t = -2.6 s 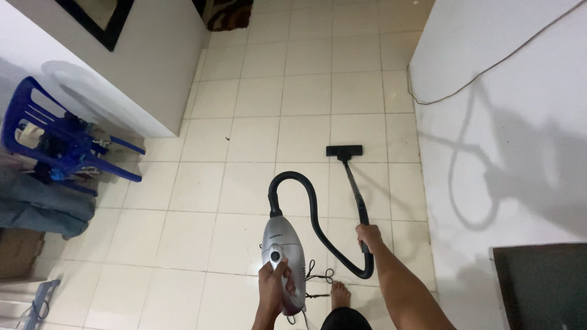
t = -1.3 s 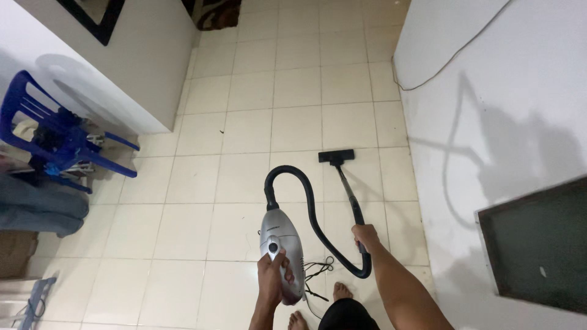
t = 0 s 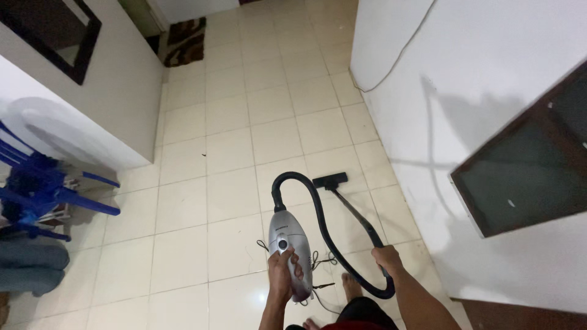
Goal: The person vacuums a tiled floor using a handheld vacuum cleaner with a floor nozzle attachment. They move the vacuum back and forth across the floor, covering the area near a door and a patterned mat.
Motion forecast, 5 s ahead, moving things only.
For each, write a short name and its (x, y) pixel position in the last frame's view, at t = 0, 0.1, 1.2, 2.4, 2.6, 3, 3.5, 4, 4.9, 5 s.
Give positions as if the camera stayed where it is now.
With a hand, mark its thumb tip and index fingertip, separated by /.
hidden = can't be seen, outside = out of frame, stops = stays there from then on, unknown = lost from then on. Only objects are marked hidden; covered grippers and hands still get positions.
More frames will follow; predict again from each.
silver handheld vacuum cleaner with black hose and floor nozzle: (289, 242) (289, 246) (320, 269) (303, 251) (312, 251) (327, 276) (319, 275) (301, 272) (319, 289) (324, 295)
left hand: (291, 247)/(291, 253) (290, 252)/(291, 259) (334, 278)/(335, 287) (305, 265)/(308, 269) (318, 269)/(318, 274) (341, 291)/(342, 302) (332, 285)/(332, 297) (307, 284)/(309, 288) (330, 304)/(334, 310) (336, 309)/(337, 318)
right hand: (374, 251)/(376, 259) (379, 258)/(380, 267) (399, 230)/(399, 234) (367, 268)/(369, 276) (375, 259)/(376, 266) (389, 236)/(391, 242) (390, 250)/(394, 253) (379, 282)/(383, 288) (397, 245)/(397, 251) (400, 243)/(401, 249)

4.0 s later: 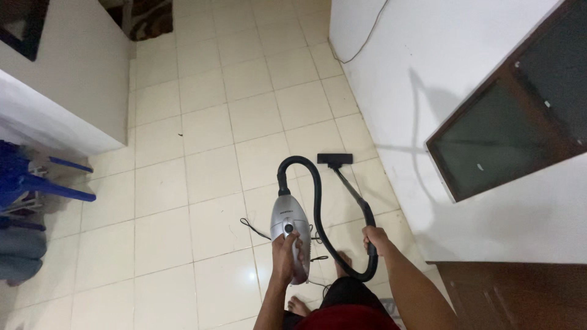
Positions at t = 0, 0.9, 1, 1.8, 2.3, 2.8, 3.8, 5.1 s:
silver handheld vacuum cleaner with black hose and floor nozzle: (290, 226) (307, 239) (312, 245) (297, 235) (298, 245) (298, 231) (284, 213) (286, 224)
left hand: (295, 233)/(298, 236) (318, 246)/(321, 252) (323, 251)/(325, 259) (303, 244)/(304, 251) (302, 253)/(306, 257) (306, 235)/(309, 242) (286, 215)/(287, 226) (288, 226)/(289, 238)
right hand: (362, 232)/(366, 237) (377, 199)/(377, 204) (380, 196)/(381, 202) (364, 225)/(368, 230) (380, 230)/(386, 237) (361, 202)/(366, 208) (360, 223)/(363, 229) (372, 199)/(372, 205)

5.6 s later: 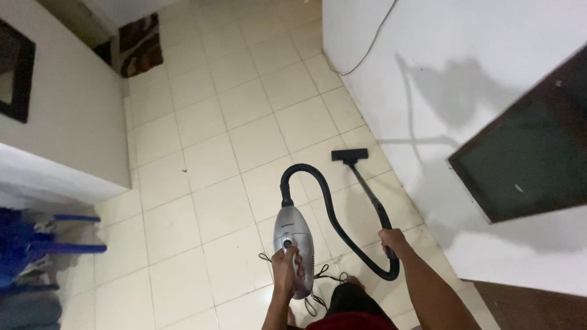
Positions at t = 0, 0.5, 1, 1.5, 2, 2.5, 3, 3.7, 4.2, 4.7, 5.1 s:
silver handheld vacuum cleaner with black hose and floor nozzle: (293, 241) (273, 236) (272, 239) (280, 235) (302, 237) (293, 246) (275, 279) (281, 264) (290, 264) (283, 259) (273, 268)
left hand: (295, 245)/(298, 254) (270, 237)/(269, 246) (268, 242)/(268, 252) (283, 233)/(283, 243) (307, 238)/(307, 249) (294, 251)/(295, 260) (275, 282)/(276, 292) (284, 267)/(285, 276) (294, 267)/(295, 276) (284, 261)/(284, 271) (273, 273)/(273, 283)
right hand: (379, 233)/(381, 240) (354, 288)/(356, 297) (351, 275)/(355, 283) (366, 240)/(369, 247) (377, 215)/(380, 221) (373, 257)/(376, 264) (357, 292)/(357, 300) (361, 234)/(364, 241) (371, 237)/(372, 245) (358, 278)/(360, 286) (354, 285)/(355, 293)

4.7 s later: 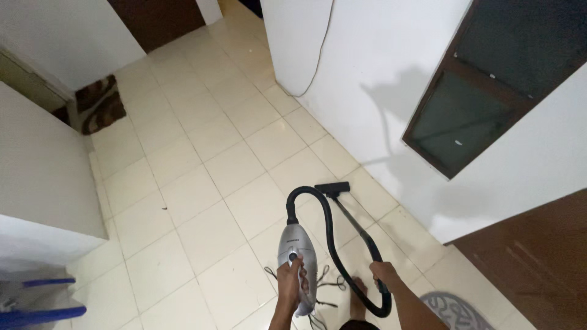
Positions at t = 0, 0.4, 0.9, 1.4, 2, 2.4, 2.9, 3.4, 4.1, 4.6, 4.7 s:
silver handheld vacuum cleaner with black hose and floor nozzle: (297, 257) (289, 267) (298, 259) (299, 258) (278, 252) (277, 252) (289, 236) (292, 240) (260, 268) (266, 250) (269, 245)
left hand: (300, 254)/(302, 264) (292, 266)/(294, 277) (302, 261)/(304, 269) (305, 260)/(306, 268) (276, 251)/(277, 259) (275, 255)/(277, 262) (290, 237)/(294, 241) (291, 242)/(295, 246) (255, 273)/(259, 280) (263, 254)/(267, 259) (266, 248)/(270, 254)
right hand: (368, 263)/(372, 270) (367, 270)/(369, 278) (368, 232)/(371, 240) (369, 232)/(371, 239) (354, 283)/(353, 294) (351, 271)/(351, 277) (357, 228)/(357, 234) (362, 251)/(361, 258) (328, 309)/(324, 319) (337, 254)/(336, 261) (339, 244)/(338, 250)

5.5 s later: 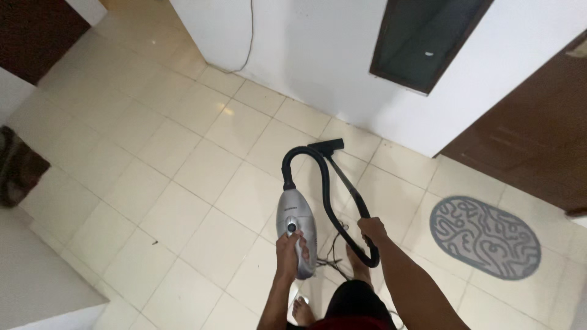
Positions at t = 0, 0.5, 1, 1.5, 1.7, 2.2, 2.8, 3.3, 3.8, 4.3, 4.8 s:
silver handheld vacuum cleaner with black hose and floor nozzle: (296, 224) (290, 243) (291, 234) (281, 227) (276, 228) (258, 222) (267, 222) (289, 233) (272, 226) (262, 219) (278, 212)
left hand: (298, 229)/(301, 233) (290, 251)/(293, 258) (296, 239)/(301, 245) (286, 231)/(289, 237) (278, 231)/(281, 237) (255, 227)/(255, 234) (266, 233)/(265, 239) (292, 243)/(292, 250) (268, 232)/(268, 238) (256, 225)/(257, 232) (277, 219)/(277, 225)
right hand: (362, 222)/(363, 230) (358, 250)/(358, 259) (353, 212)/(350, 217) (345, 187)/(343, 191) (348, 204)/(347, 210) (323, 250)/(321, 255) (348, 224)/(344, 230) (359, 212)/(355, 218) (329, 230)/(334, 226) (322, 247)/(324, 253) (342, 218)/(340, 224)

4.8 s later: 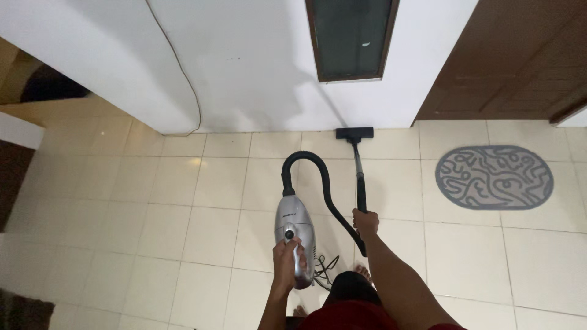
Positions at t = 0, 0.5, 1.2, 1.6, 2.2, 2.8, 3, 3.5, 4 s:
silver handheld vacuum cleaner with black hose and floor nozzle: (294, 232) (299, 228) (286, 256) (296, 258) (312, 246) (299, 253) (294, 259) (315, 244) (314, 256)
left hand: (296, 239)/(299, 244) (302, 230)/(303, 238) (286, 264)/(287, 271) (295, 269)/(296, 275) (313, 255)/(313, 262) (295, 262)/(296, 270) (292, 266)/(292, 273) (316, 255)/(316, 262) (317, 266)/(315, 273)
right hand: (353, 212)/(354, 218) (358, 217)/(359, 224) (356, 269)/(357, 275) (361, 254)/(360, 259) (387, 221)/(385, 227) (368, 265)/(368, 270) (366, 264)/(364, 270) (364, 251)/(365, 257) (378, 267)/(377, 274)

